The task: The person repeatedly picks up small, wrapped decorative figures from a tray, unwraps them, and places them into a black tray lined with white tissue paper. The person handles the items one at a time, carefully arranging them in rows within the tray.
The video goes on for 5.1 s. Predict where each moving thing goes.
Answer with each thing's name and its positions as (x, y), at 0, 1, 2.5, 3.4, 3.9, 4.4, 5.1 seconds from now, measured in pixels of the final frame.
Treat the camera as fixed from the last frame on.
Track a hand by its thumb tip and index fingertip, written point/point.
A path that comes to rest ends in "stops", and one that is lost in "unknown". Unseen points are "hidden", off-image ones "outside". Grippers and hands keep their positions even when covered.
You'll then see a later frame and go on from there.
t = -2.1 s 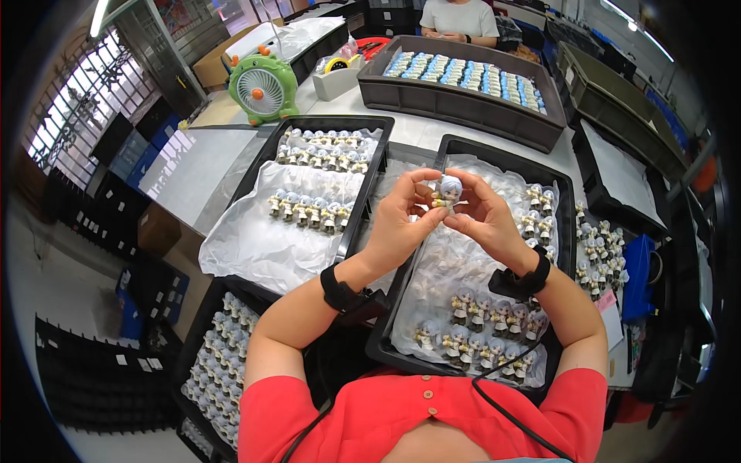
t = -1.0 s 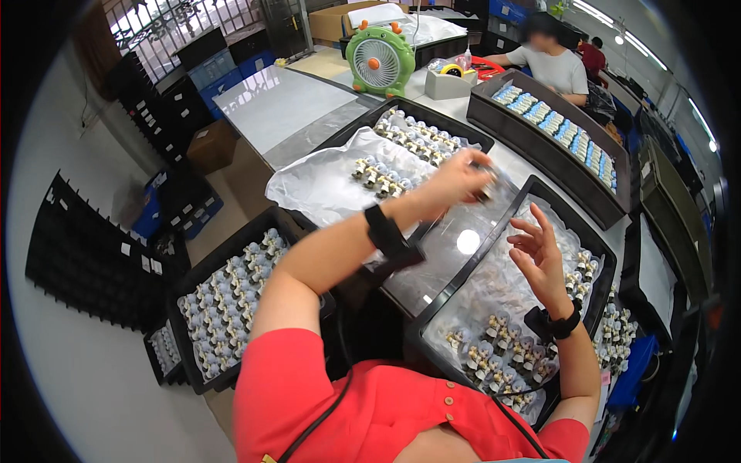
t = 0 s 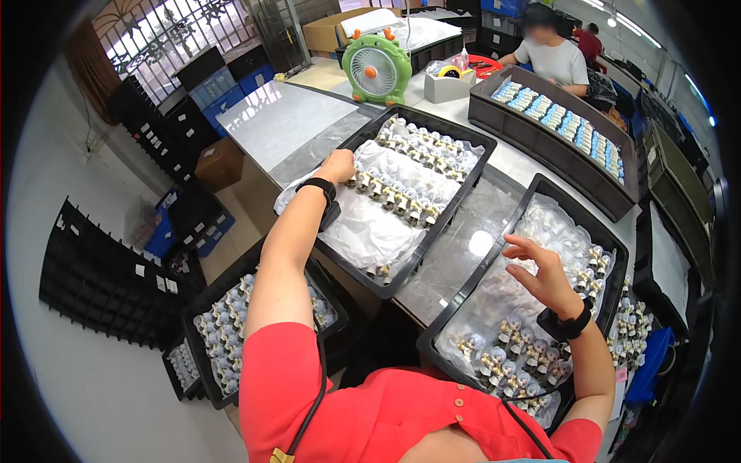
blue-haired figurine: (595, 253) (595, 253) (595, 253) (595, 253) (594, 253) (597, 246) (549, 242)
white tissue paper sheet: (368, 231) (365, 234) (401, 174) (402, 181) (385, 173) (399, 173) (401, 177)
left hand: (353, 172)/(351, 163) (349, 248)/(347, 220) (380, 187)/(380, 160) (390, 181)/(382, 171) (501, 236)/(496, 227) (373, 189)/(374, 186) (547, 247)/(553, 222)
right hand: (511, 269)/(509, 236) (511, 273)/(507, 252) (426, 213)/(433, 197) (591, 238)/(601, 225) (597, 256)/(608, 215) (598, 237)/(603, 209) (540, 247)/(551, 225)

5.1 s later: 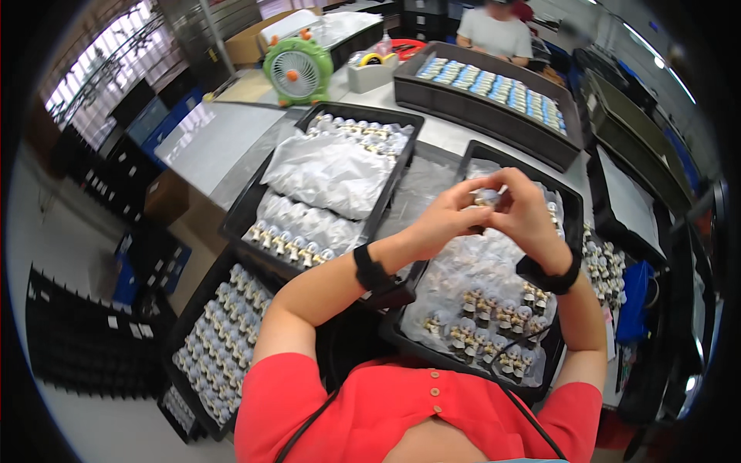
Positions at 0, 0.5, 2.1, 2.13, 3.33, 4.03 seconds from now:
blue-haired figurine: (485, 205) (476, 191) (478, 199) (476, 200) (289, 212) (357, 225)
white tissue paper sheet: (330, 174) (330, 174) (330, 174) (330, 174) (316, 181) (319, 162)
left hand: (490, 210)/(493, 184) (474, 209)/(473, 167) (464, 188)/(482, 194) (465, 189)/(481, 194) (305, 215)/(312, 206) (371, 220)/(354, 216)
right hand: (484, 211)/(491, 188) (471, 229)/(481, 175) (465, 229)/(488, 162) (464, 230)/(487, 162) (338, 220)/(335, 204) (372, 176)/(376, 154)

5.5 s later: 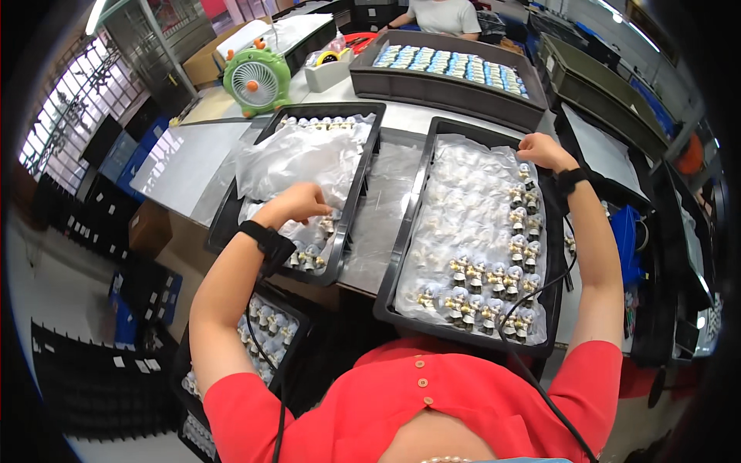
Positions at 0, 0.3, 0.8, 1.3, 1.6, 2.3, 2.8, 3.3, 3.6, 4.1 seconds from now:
blue-haired figurine: (526, 175) (522, 175) (449, 158) (443, 161) (448, 161) (446, 168) (437, 153) (445, 161) (433, 174) (275, 262)
left hand: (335, 206)/(327, 205) (432, 192)/(432, 186) (446, 179)/(438, 155) (439, 177)/(440, 152) (435, 170)/(438, 152) (434, 168)/(438, 160) (435, 168)/(435, 154) (422, 156)/(446, 156) (420, 164)/(437, 164) (282, 269)/(277, 253)
right hand: (520, 158)/(524, 152) (524, 178)/(527, 169) (462, 167)/(458, 149) (451, 177)/(450, 155) (454, 174)/(448, 155) (453, 179)/(443, 162) (446, 191)/(443, 153) (443, 200)/(450, 146) (439, 210)/(439, 157) (380, 262)/(366, 251)

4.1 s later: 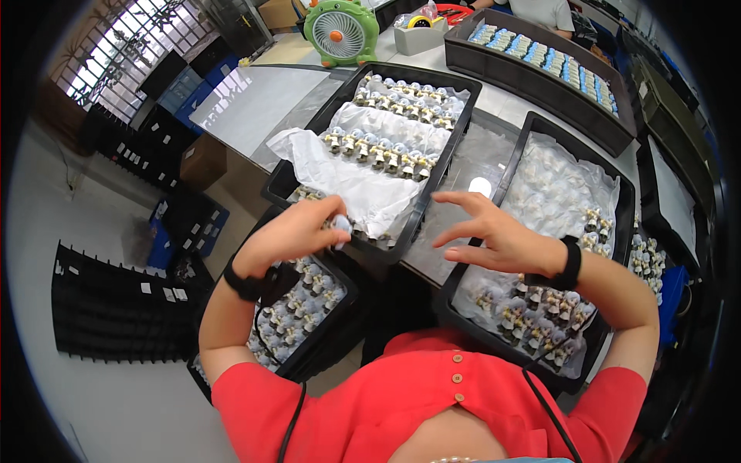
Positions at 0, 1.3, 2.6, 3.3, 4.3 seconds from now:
blue-haired figurine: (340, 228) (383, 186) (389, 183) stops
blue-haired figurine: (592, 219) (592, 219) (517, 174) (514, 175) (516, 180)
left hand: (345, 236)/(342, 217) (387, 182)/(380, 164) (510, 178)/(509, 159) (499, 160)/(502, 159) (504, 173)/(508, 167)
right hand: (452, 254)/(440, 239) (591, 222)/(601, 214) (510, 210)/(519, 154) (512, 203)/(510, 163) (508, 211)/(525, 165)

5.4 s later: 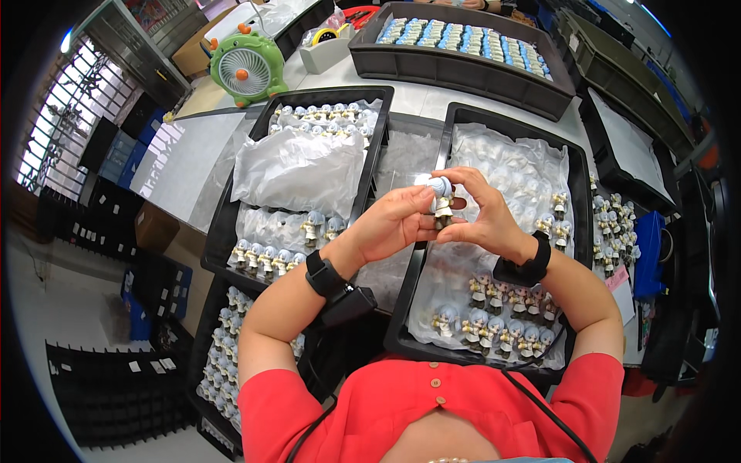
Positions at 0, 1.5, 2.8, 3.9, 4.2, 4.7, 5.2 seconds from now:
blue-haired figurine: (441, 200) (293, 224) stops
blue-haired figurine: (559, 204) hidden (462, 192) (465, 194) (464, 199) stops
left hand: (428, 188)/(455, 188) (295, 222)/(292, 212) (456, 193)/(445, 169) (457, 199)/(461, 180) (456, 199)/(470, 186) (448, 189)/(470, 183) (447, 187)/(471, 182)
right hand: (438, 241)/(438, 175) (519, 160)/(519, 147) (456, 214)/(455, 173) (452, 229)/(463, 158) (450, 241)/(458, 157) (453, 237)/(450, 172) (454, 238)/(450, 169)

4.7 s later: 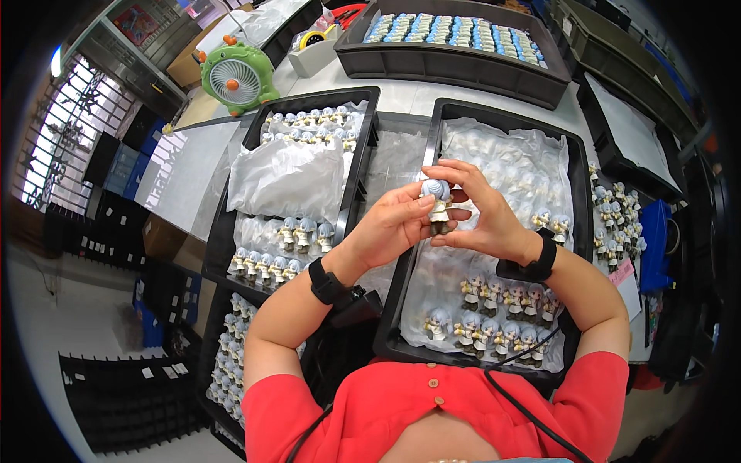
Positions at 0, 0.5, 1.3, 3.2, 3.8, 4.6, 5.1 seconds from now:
blue-haired figurine: (437, 204) (436, 202) (414, 197) (272, 238) stops
blue-haired figurine: (471, 291) (471, 291) hidden (472, 286) (458, 212) (443, 208) (446, 204)
left hand: (429, 192)/(455, 183) (428, 189)/(456, 181) (396, 196)/(415, 174) (285, 198)/(278, 186) (460, 226)/(451, 171) (438, 204)/(445, 179) (422, 186)/(449, 192)
right hand: (440, 240)/(431, 173) (441, 240)/(432, 170) (414, 230)/(425, 197) (485, 286)/(471, 264) (467, 217)/(451, 187) (461, 211)/(440, 185) (460, 195)/(451, 198)

